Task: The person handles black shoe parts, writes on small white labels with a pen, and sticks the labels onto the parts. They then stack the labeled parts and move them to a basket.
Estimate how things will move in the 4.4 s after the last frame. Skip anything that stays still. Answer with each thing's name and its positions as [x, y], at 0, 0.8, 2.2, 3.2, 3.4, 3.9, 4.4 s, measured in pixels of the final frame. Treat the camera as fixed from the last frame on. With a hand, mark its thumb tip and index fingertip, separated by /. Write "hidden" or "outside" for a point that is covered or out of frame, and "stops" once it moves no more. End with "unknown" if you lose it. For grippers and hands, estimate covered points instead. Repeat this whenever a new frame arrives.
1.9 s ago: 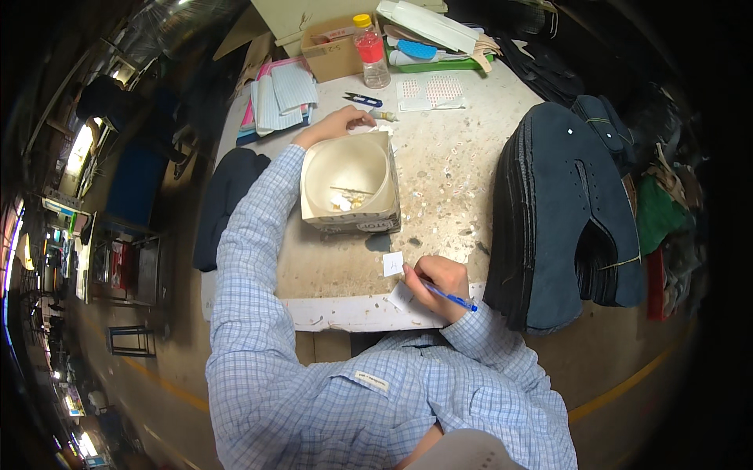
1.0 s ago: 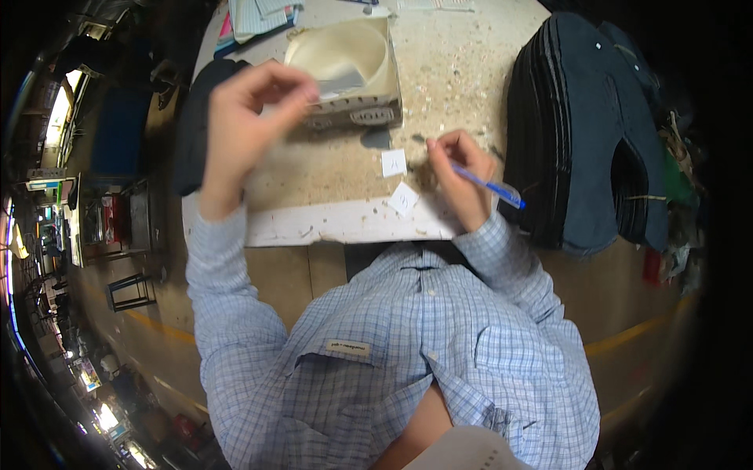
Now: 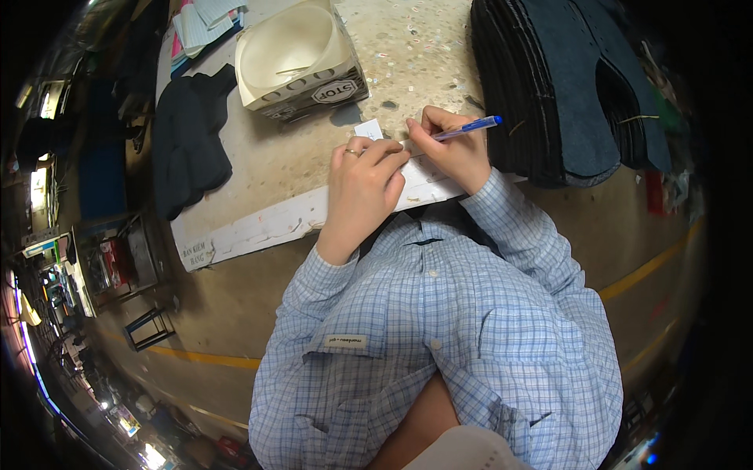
blue ballpoint pen: [466, 128] [404, 44] hidden hidden hidden hidden hidden
stack of black shoe uppers: [565, 85] [565, 85] [545, 73] [580, 65] [582, 59] [595, 64] [582, 83]
small square white label: [388, 169] [382, 162] [623, 137] [583, 76] hidden hidden hidden
left hand: [396, 174]/[404, 157] [388, 179]/[369, 157] [609, 132]/[582, 106] [637, 75]/[586, 85] [632, 52]/[589, 78] [642, 61]/[593, 79] [639, 163]/[600, 122]
right hand: [409, 125]/[430, 139] [399, 77]/[427, 40] [637, 136]/[622, 122] [591, 88]/[586, 78] [587, 85]/[583, 73] [574, 88]/[568, 75] [649, 153]/[649, 136]

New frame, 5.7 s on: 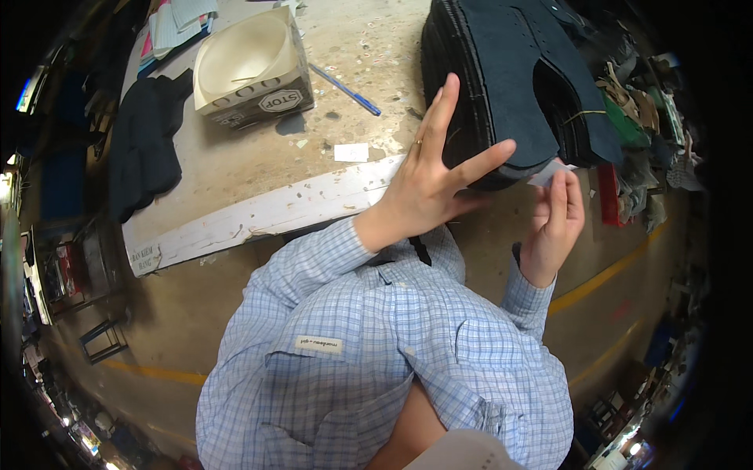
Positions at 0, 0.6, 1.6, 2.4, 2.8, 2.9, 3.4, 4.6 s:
stack of black shoe uppers: [512, 88] [535, 59] [529, 42] [527, 59] [508, 75] stops
small square white label: [548, 175] [508, 123] [488, 110] [488, 126] hidden hidden hidden hidden
rectangular white label: [351, 153] [351, 153] [351, 153] [351, 153] [351, 153] [351, 153] [501, 154] [600, 113]
left hand: [487, 199]/[512, 140] [548, 67]/outside [565, 59]/outside [551, 102]/[560, 40] [413, 173]/[422, 111] [359, 157]/[356, 123] [485, 153]/[488, 137] [600, 51]/[594, 29]
right hand: [562, 177]/[553, 159] [525, 125]/[527, 112] [503, 107]/[494, 95] [521, 117]/[521, 107] [524, 211]/[532, 200] [488, 218]/[497, 206] [546, 183]/[571, 150] [606, 92]/[592, 79]

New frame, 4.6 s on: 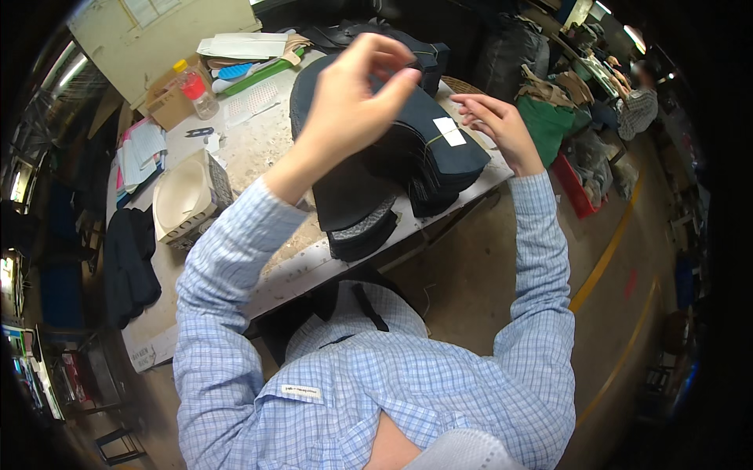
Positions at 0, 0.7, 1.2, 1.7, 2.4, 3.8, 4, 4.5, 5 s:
blue ballpoint pen: [263, 218] [263, 218] [220, 200] [207, 227] [208, 218] [270, 242] [266, 243] [267, 243] [274, 240]
cardboard box with cream bowl inside: [191, 197] [191, 197] [165, 211] [139, 146] [163, 142] stops
white label marked 3: hidden hidden hidden hidden hidden [264, 258] [264, 259] [268, 263] [229, 250]
left hand: [408, 78]/[398, 61] [150, 208]/[147, 200] [167, 260]/[167, 249] [139, 163]/[135, 145] [232, 142]/[211, 148] [278, 293]/[270, 277] [277, 292]/[271, 279] [272, 285]/[262, 276] [231, 275]/[226, 261]
right hand: [469, 103]/[456, 100] [268, 231]/[242, 210] [260, 218]/[256, 205] [242, 236]/[243, 222] [242, 231]/[243, 218] [265, 253]/[281, 255] [262, 253]/[281, 256] [265, 246]/[283, 252] [269, 234]/[284, 242]

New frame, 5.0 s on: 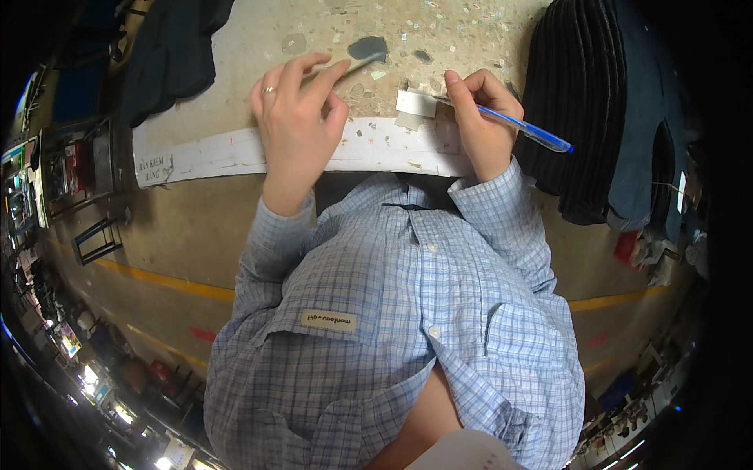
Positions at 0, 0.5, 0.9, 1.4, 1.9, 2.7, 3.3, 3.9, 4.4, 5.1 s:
blue ballpoint pen: [512, 122] [513, 121] [488, 139] [475, 147] [503, 141] [509, 137] [482, 134] [490, 142] [506, 153] [480, 135]
white label marked 3: [366, 61] [343, 67] stops
white label marked 4: [415, 103] [408, 96] [400, 143] [399, 149] [374, 119] [313, 68] stops
white label marked 5: [408, 121] [408, 121] [408, 121] [408, 121] [408, 121] [406, 125] [400, 126] [350, 87] stops
white paper label: hidden hidden hidden hidden hidden hidden hidden outside outside [410, 132]
left hand: [351, 96]/[355, 74] [390, 113]/[382, 98] [392, 172]/[395, 155] [395, 177]/[400, 159] [366, 132]/[354, 113] [402, 157]/[404, 142] [398, 164]/[401, 139] [347, 7]/outside [377, 16]/[377, 5] [401, 173]/[408, 151]
right hand: [445, 77]/[453, 97] [447, 76]/[454, 96] [406, 117]/[431, 134] [406, 122]/[429, 140] [431, 108]/[449, 128] [433, 91]/[451, 120] [411, 103]/[432, 124] [426, 102]/[443, 127] [447, 97]/[452, 115] [414, 108]/[432, 126]

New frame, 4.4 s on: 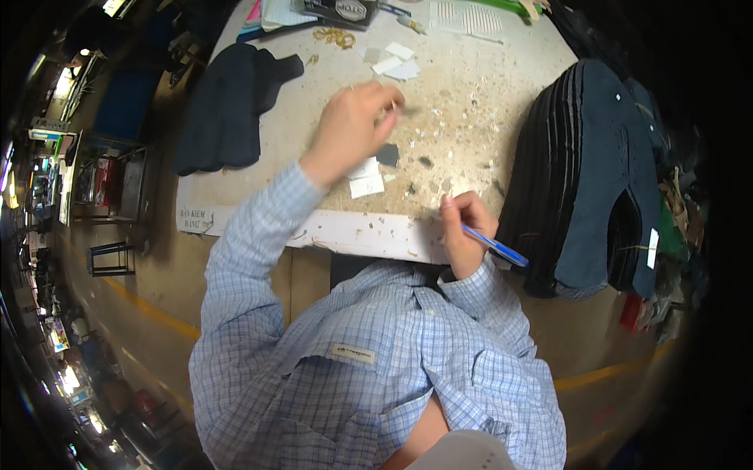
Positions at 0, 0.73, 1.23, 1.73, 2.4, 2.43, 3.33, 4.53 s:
blue ballpoint pen: [488, 242] [467, 227] [487, 245] [449, 278] [450, 222] [455, 215] [455, 246] [467, 255]
white paper label: [394, 108] [411, 225] [429, 196] stops
white paper label: [387, 65] [387, 65] [387, 65] [387, 66] [405, 106] [408, 122] [396, 229] [424, 164]
left hand: [392, 123]/[393, 113] [403, 258]/[410, 240] [416, 251]/[421, 212] [386, 76]/[378, 61] [386, 108]/[386, 88] [389, 125]/[392, 102] [387, 232]/[387, 226] [372, 55]/[362, 45]
right hand: [442, 196]/[446, 211] [415, 206]/[430, 220] [440, 196]/[448, 213] [419, 233]/[425, 216] [434, 195]/[446, 165] [439, 187]/[453, 159] [405, 220]/[416, 234] [422, 221]/[428, 235]

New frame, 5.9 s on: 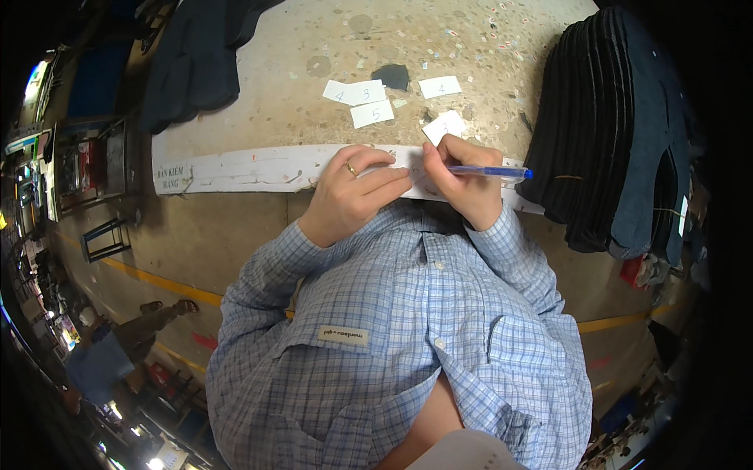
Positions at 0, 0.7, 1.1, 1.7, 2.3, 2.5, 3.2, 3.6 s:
blue ballpoint pen: [485, 172] [467, 166] [463, 159] stops
small white paper label: [409, 168] [461, 72] stops
small square blank label: hidden outside outside outside [422, 10] [422, 10] [402, 1] outside
left hand: [391, 189]/[405, 181] [434, 60]/[445, 23] outside [404, 3]/outside outside unknown
right hand: [420, 150]/[437, 166] [440, 175]/[464, 144] [425, 168]/[475, 159] [425, 163]/[470, 150] [424, 165]/[472, 154] [426, 161]/[472, 150] stops

